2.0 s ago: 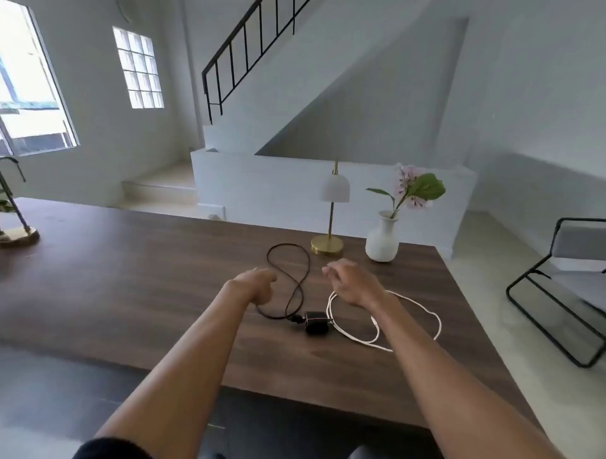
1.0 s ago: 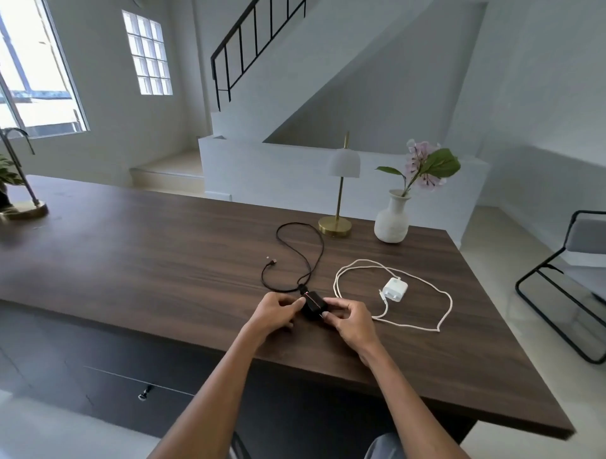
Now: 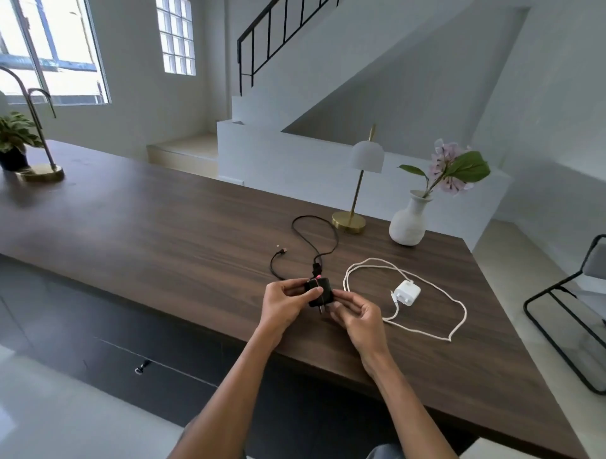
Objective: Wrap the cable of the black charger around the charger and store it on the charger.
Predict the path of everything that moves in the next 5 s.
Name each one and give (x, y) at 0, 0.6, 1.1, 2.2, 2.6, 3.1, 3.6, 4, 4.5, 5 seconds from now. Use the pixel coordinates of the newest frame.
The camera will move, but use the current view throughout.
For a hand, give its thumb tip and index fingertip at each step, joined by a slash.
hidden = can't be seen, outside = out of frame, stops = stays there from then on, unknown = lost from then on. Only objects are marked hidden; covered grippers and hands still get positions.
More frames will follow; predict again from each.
black charger with cable: (319, 292) (321, 275) (323, 221) (336, 264) (371, 265) (349, 234) (347, 237) (355, 253) (358, 253) (337, 228)
left hand: (321, 292)/(311, 282) (313, 275)/(316, 263) (316, 224)/(315, 213) (335, 259)/(329, 242) (355, 264)/(362, 244) (342, 234)/(339, 221) (342, 236)/(337, 222) (347, 250)/(349, 234) (348, 251)/(353, 235) (327, 230)/(328, 220)
right hand: (333, 306)/(331, 292) (340, 237)/(330, 246) (340, 256)/(328, 261) (367, 218)/(372, 229) (372, 191)/(383, 195) (354, 270)/(353, 284) (358, 264)/(358, 278) (371, 205)/(385, 205) (353, 203)/(365, 206) (344, 265)/(336, 271)

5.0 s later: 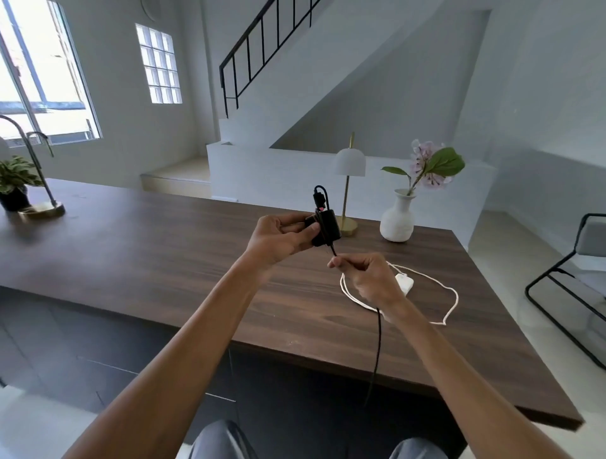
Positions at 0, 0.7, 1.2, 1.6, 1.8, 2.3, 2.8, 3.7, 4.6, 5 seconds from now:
black charger with cable: (324, 227) (324, 232) (326, 264) (347, 290) (340, 278) (322, 247) (316, 256) (321, 252) (318, 296) (327, 311)
left hand: (316, 230)/(316, 221) (318, 234)/(312, 227) (323, 266)/(320, 249) (339, 289)/(347, 271) (330, 279)/(340, 259) (315, 250)/(316, 240) (313, 257)/(307, 242) (315, 256)/(314, 241) (317, 307)/(323, 285) (305, 323)/(322, 300)
right hand: (336, 261)/(329, 267) (340, 273)/(335, 279) (338, 255)/(355, 256) (341, 210)/(358, 208) (348, 224)/(363, 227) (337, 272)/(341, 298) (335, 272)/(339, 296) (338, 278)/(334, 291) (348, 304)/(346, 311) (359, 292)/(351, 301)

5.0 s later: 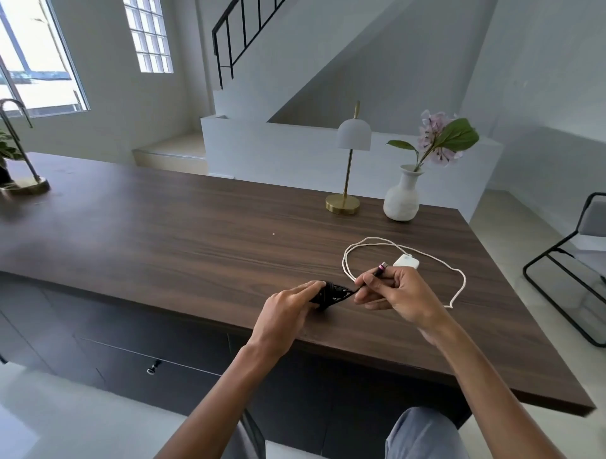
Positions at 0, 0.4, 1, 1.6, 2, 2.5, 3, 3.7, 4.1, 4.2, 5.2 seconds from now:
black charger with cable: (329, 294) (334, 296) (340, 304) (332, 298) stops
left hand: (306, 307)/(323, 283) (308, 308)/(329, 285) (318, 309)/(340, 291) (331, 294)/(317, 277) (329, 295)/(319, 280) (325, 299)/(317, 281) (324, 301)/(317, 280) (329, 295)/(324, 278) (327, 294)/(325, 277) (328, 293)/(325, 277) (332, 296)/(329, 275)
right hand: (363, 275)/(355, 284) (363, 278)/(357, 286) (354, 274)/(346, 285) (352, 280)/(342, 282) (350, 286)/(349, 284) (346, 289)/(341, 287) (340, 288)/(337, 288) (335, 286)/(337, 286) (336, 287)/(336, 286) (336, 287)/(337, 286) (338, 289)/(339, 292)

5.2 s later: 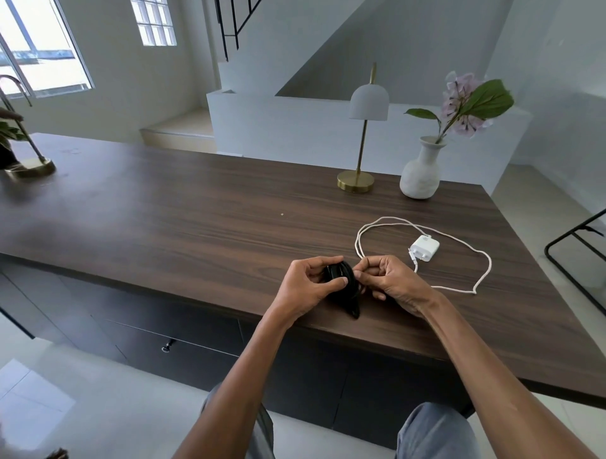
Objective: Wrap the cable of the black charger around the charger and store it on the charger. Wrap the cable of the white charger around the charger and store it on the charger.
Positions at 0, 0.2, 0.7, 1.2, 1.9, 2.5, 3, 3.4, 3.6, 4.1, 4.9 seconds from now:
black charger with cable: (342, 285) (341, 283) (341, 283) (343, 282) (339, 279) (329, 266) (311, 238) stops
white charger with cable: (424, 248) (424, 248) (424, 248) (424, 248) (424, 248) (424, 248) (425, 247) (407, 253) (389, 253) (368, 255) (377, 282)
left hand: (344, 281)/(341, 259) (342, 280)/(336, 259) (345, 277)/(338, 263) (343, 277)/(337, 262) (340, 286)/(332, 260) (332, 274)/(324, 250) (311, 245)/(295, 215) (349, 254)/(350, 252) (362, 258)/(358, 263) (359, 254)/(363, 254) (372, 287)/(384, 284)
right hand: (351, 274)/(352, 276) (351, 274)/(350, 275) (354, 277)/(353, 278) (351, 273)/(350, 273) (349, 270)/(346, 268) (368, 264)/(360, 265) (409, 247)/(423, 236) (396, 261)/(403, 243) (379, 266)/(388, 242) (372, 269)/(388, 248) (374, 267)/(367, 263)

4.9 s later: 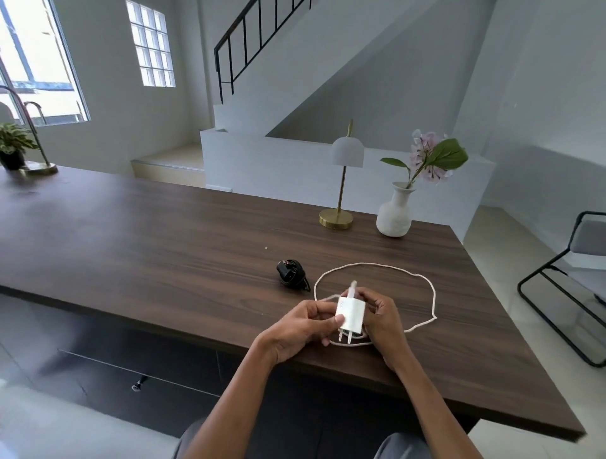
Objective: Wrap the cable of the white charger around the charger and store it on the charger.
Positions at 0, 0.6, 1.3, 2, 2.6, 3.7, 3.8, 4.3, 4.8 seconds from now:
white charger with cable: (350, 314) (320, 281) (342, 299) (336, 251) (327, 276) (334, 255) (332, 255) (341, 269) (356, 281)
left hand: (345, 318)/(357, 316) (321, 286)/(322, 282) (341, 308)/(341, 289) (335, 261)/(333, 243) (332, 285)/(325, 268) (331, 268)/(330, 253) (331, 266)/(327, 252) (341, 277)/(334, 257) (346, 290)/(349, 272)
right hand: (349, 300)/(342, 296) (332, 308)/(329, 323) (352, 257)/(355, 271) (346, 261)/(335, 271) (343, 285)/(342, 308) (346, 283)/(338, 307) (345, 291)/(338, 312) (351, 283)/(350, 292) (355, 224)/(364, 236)

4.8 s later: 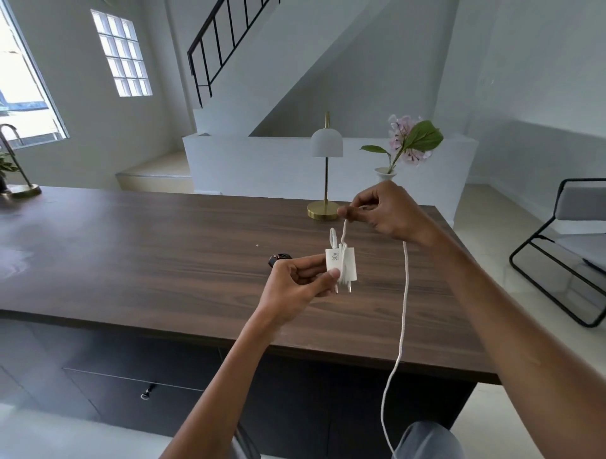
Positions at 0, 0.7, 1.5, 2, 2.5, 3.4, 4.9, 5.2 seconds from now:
white charger with cable: (341, 264) (361, 431) hidden hidden hidden (308, 253) (325, 248) (338, 259)
left hand: (333, 274)/(335, 258) (366, 276)/(373, 283) unknown
right hand: (334, 211)/(346, 221) (345, 218)/(351, 226) unknown

